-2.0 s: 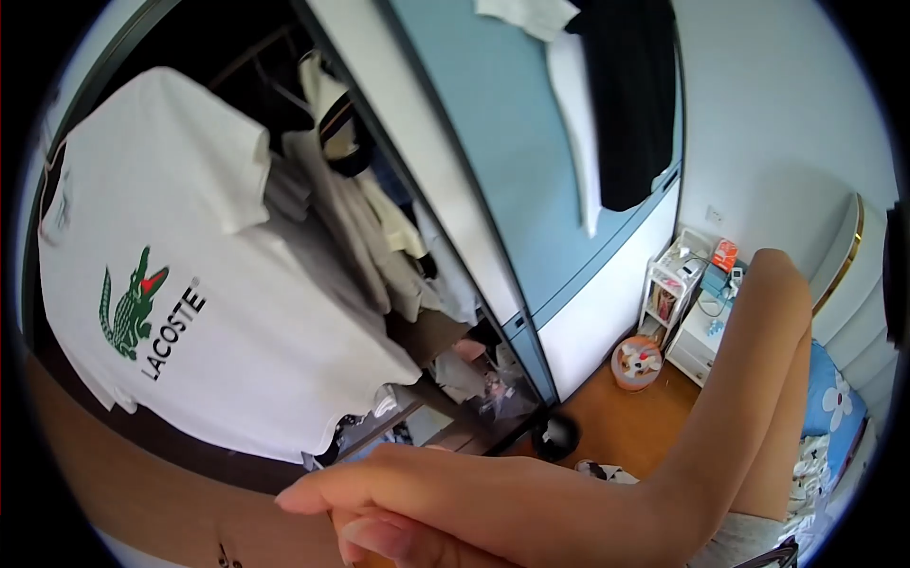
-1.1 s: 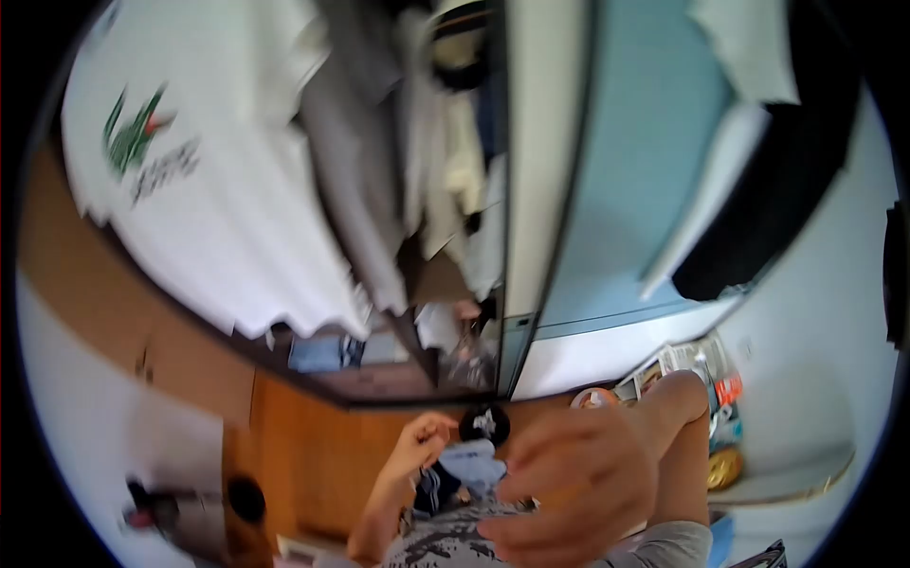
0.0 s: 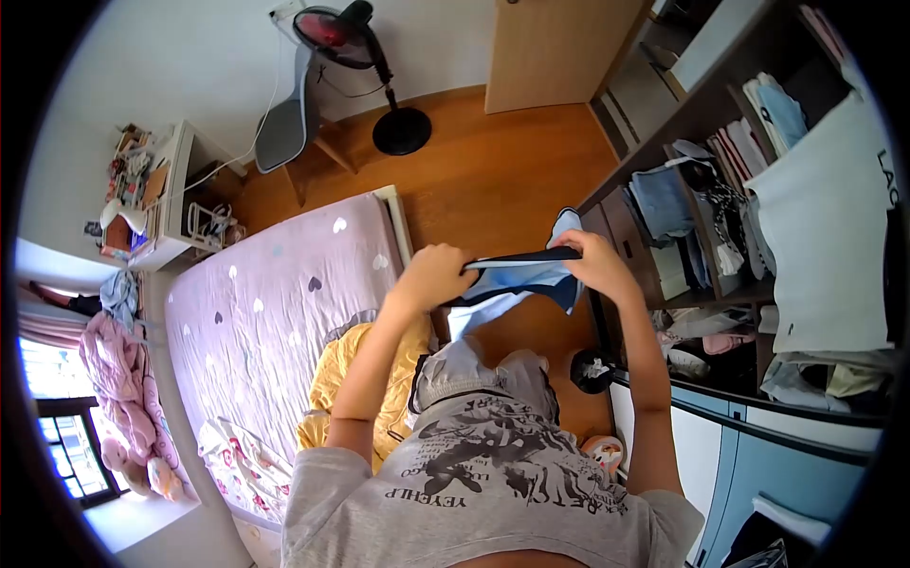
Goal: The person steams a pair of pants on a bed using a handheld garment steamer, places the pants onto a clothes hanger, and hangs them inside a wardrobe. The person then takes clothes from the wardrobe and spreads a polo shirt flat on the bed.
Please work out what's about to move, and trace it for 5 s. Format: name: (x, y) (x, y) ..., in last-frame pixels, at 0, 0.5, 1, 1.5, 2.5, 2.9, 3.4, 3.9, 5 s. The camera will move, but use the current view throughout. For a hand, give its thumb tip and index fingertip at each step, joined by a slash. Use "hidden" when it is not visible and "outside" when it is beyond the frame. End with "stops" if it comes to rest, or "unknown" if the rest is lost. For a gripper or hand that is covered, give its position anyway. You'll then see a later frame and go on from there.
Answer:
light blue polo shirt with navy collar: (512, 280) (412, 227) (393, 154) (364, 155) (396, 111) (355, 133) (374, 99) (353, 54) (400, 147)
left hand: (476, 272)/(467, 268) (419, 230)/(415, 246) (364, 152)/(359, 156) (358, 160)/(351, 161) (361, 100)/(360, 94) (408, 72)/(407, 70) (451, 97)/(455, 105) (400, 59)/(405, 54) (342, 191)/(353, 186)
right hand: (567, 261)/(560, 243) (496, 186)/(488, 184) (511, 131)/(492, 152) (408, 108)/(396, 120) (444, 62)/(435, 65) (394, 120)/(399, 125) (407, 93)/(405, 104) (396, 77)/(392, 89) (434, 164)/(436, 174)

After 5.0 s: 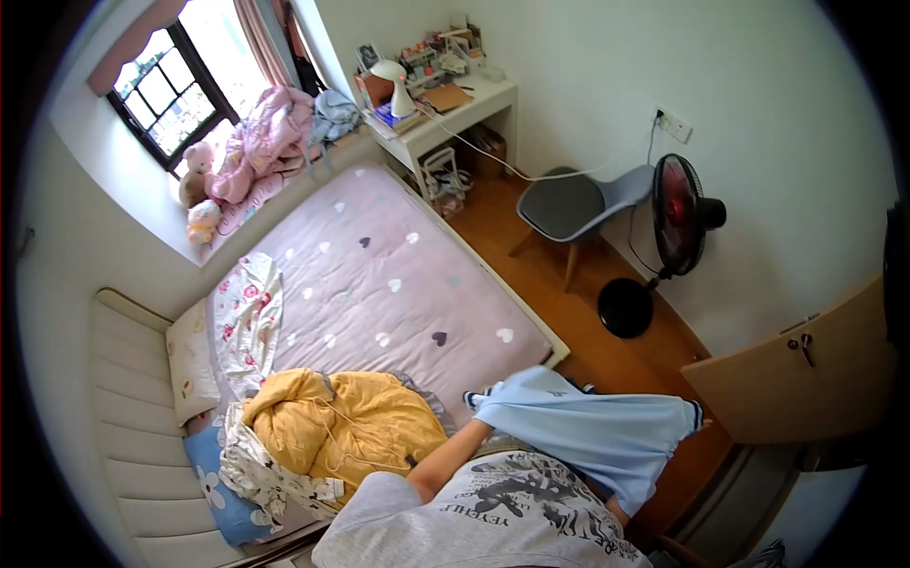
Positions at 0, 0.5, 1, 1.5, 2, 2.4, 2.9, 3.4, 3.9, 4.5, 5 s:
light blue polo shirt with navy collar: (590, 426) (529, 393) (498, 397) (625, 332) (561, 403) (560, 383) (538, 400) (560, 404) (576, 383) (528, 422) (579, 391)
left hand: (526, 389)/(537, 390) (461, 352)/(475, 350) (459, 337)/(465, 336) (477, 309)/(484, 306) (429, 336)/(467, 305) (566, 423)/(585, 395) (524, 411)/(538, 382) (504, 389)/(512, 363) (572, 398)/(572, 369) (572, 407)/(578, 409) (575, 384)/(589, 363)
right hand: (581, 474)/(575, 473) (523, 443)/(524, 440) (661, 413)/(647, 408) (750, 388)/(756, 374) (733, 392)/(752, 363) (547, 396)/(539, 372) (551, 426)/(538, 402) (606, 433)/(596, 398) (552, 409)/(562, 384) (576, 402)/(564, 381) (602, 381)/(597, 365)

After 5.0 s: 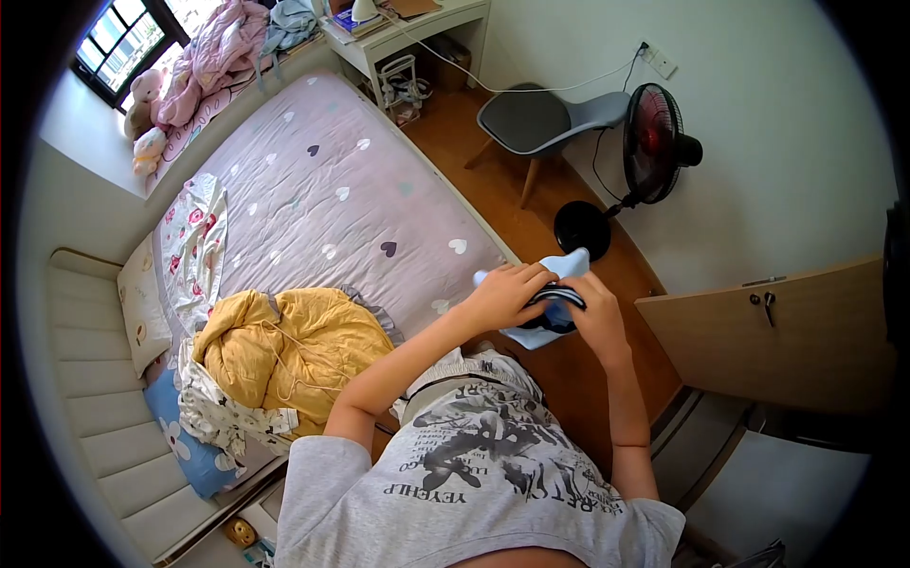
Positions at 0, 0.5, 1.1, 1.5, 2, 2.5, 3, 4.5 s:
light blue polo shirt with navy collar: (545, 308) (553, 308) (516, 291) (510, 271) (507, 285) (523, 303) (514, 274) (511, 332)
left hand: (540, 299)/(557, 277) (525, 277)/(538, 261) (466, 256)/(465, 239) (453, 228)/(460, 221) (467, 248)/(474, 258) (472, 265)/(489, 276) (505, 274)/(514, 273) (499, 377)/(501, 361)
right hand: (570, 299)/(566, 280) (584, 292)/(586, 275) (584, 271)/(587, 273) (564, 278)/(570, 281) (595, 284)/(583, 285) (595, 302)/(587, 296) (513, 304)/(527, 289) (493, 319)/(483, 302)

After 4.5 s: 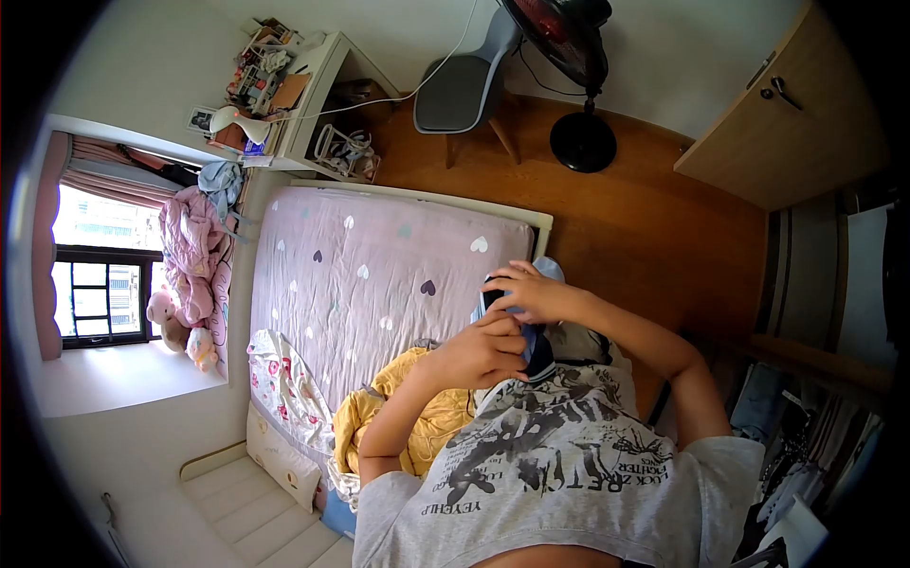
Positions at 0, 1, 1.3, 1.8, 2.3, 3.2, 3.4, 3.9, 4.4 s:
light blue polo shirt with navy collar: (526, 324) (488, 287) (460, 306) (471, 299) (487, 213) (524, 291) (546, 290) (535, 249) (484, 250)
left hand: (523, 381)/(517, 366) (449, 340)/(438, 331) (446, 338)/(439, 327) (463, 330)/(448, 311) (424, 207)/(417, 157) (483, 232)/(478, 219) (481, 237)/(479, 219) (445, 264)/(472, 251) (418, 275)/(418, 262)
right hand: (514, 314)/(495, 307) (542, 240)/(531, 236) (487, 292)/(481, 274) (486, 243)/(468, 233) (504, 249)/(498, 240) (559, 251)/(534, 244) (592, 278)/(574, 271) (645, 184)/(638, 183) (603, 181)/(601, 179)

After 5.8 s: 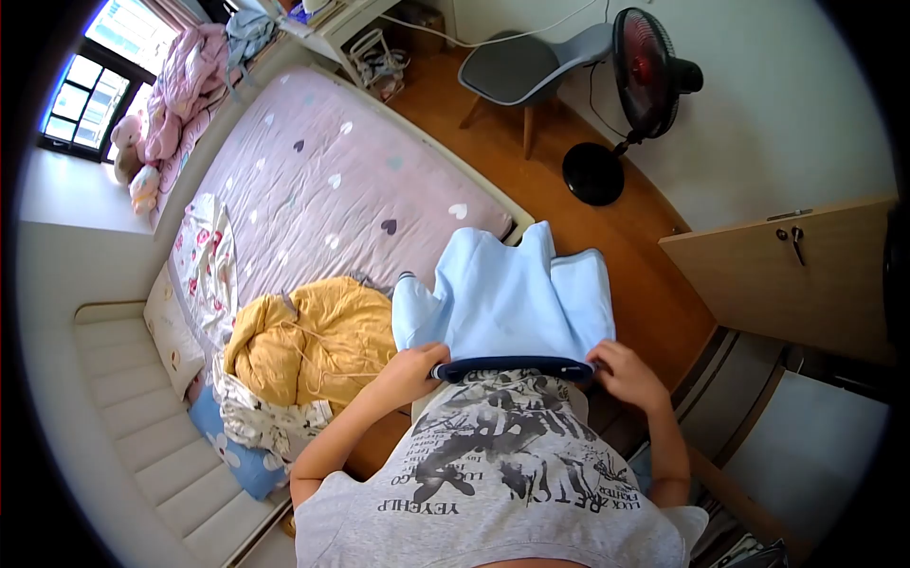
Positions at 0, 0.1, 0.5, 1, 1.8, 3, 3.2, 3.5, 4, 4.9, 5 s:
light blue polo shirt with navy collar: (505, 305) (492, 320) (495, 340) (558, 313) (606, 83) (402, 15) (407, 23) (374, 29) (296, 29) (273, 29) (272, 30)
left hand: (442, 375)/(444, 360) (428, 383)/(433, 372) (419, 377)/(420, 370) (470, 358)/(484, 349) (551, 176)/(552, 170) (408, 10)/outside (389, 24)/(379, 15) (361, 40)/(351, 36) (339, 66)/(330, 65) (300, 56)/(287, 90) (302, 60)/(289, 86)
right hand: (599, 372)/(593, 359) (589, 389)/(585, 377) (625, 356)/(619, 350) (688, 293)/(683, 285) (658, 21)/(652, 15) (435, 8)/(413, 10) (401, 19)/(383, 27) (356, 21)/(344, 23) (286, 4)/(280, 1) (235, 15)/(231, 13) (236, 18)/(232, 17)

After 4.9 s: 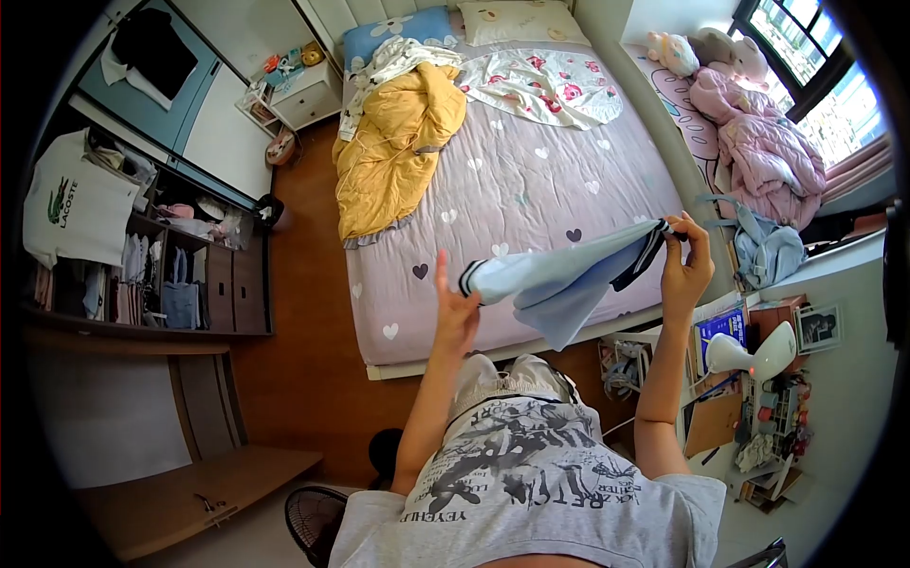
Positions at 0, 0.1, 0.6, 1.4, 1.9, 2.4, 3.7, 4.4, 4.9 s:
light blue polo shirt with navy collar: (569, 281) (566, 278) (560, 252) (573, 263) (576, 259) (572, 295) (561, 291) (514, 292) (430, 283)
left hand: (476, 292)/(456, 254) (459, 291)/(445, 259) (456, 286)/(447, 283) (575, 317)/(563, 262) (560, 312)/(554, 258) (518, 335)/(524, 305) (506, 321)/(507, 297) (485, 288)/(483, 280) (357, 286)/(349, 277)
right hand: (673, 234)/(676, 228) (672, 234)/(674, 229) (662, 229)/(663, 223) (627, 220)/(634, 213) (661, 204)/(673, 193) (670, 188)/(689, 169) (672, 212)/(689, 195) (579, 273)/(563, 234) (498, 246)/(505, 242)

